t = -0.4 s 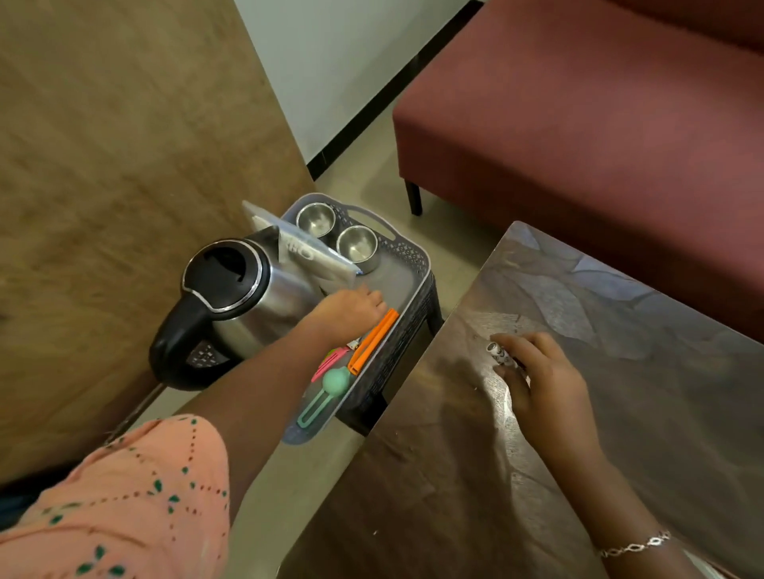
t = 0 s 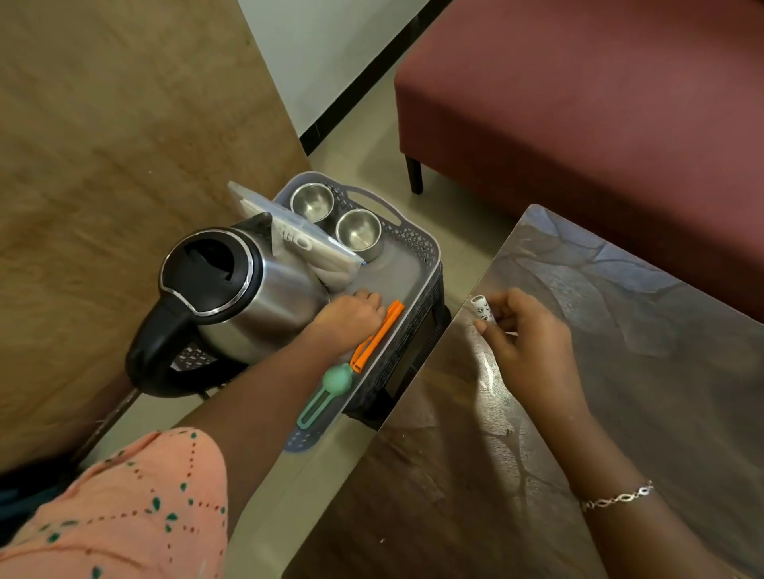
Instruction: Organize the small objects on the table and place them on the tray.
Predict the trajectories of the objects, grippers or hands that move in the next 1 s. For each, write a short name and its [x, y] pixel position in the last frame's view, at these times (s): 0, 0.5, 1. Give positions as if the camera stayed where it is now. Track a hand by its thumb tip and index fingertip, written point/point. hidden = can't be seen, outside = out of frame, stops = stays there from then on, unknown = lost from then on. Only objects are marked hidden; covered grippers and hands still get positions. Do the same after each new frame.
small white patterned cylinder: [482, 309] [371, 285] [355, 304]
left hand: [364, 308]/[372, 308] [348, 336]/[361, 308] [348, 349]/[357, 309]
right hand: [476, 319]/[475, 308] [374, 291]/[378, 287] [371, 303]/[368, 302]

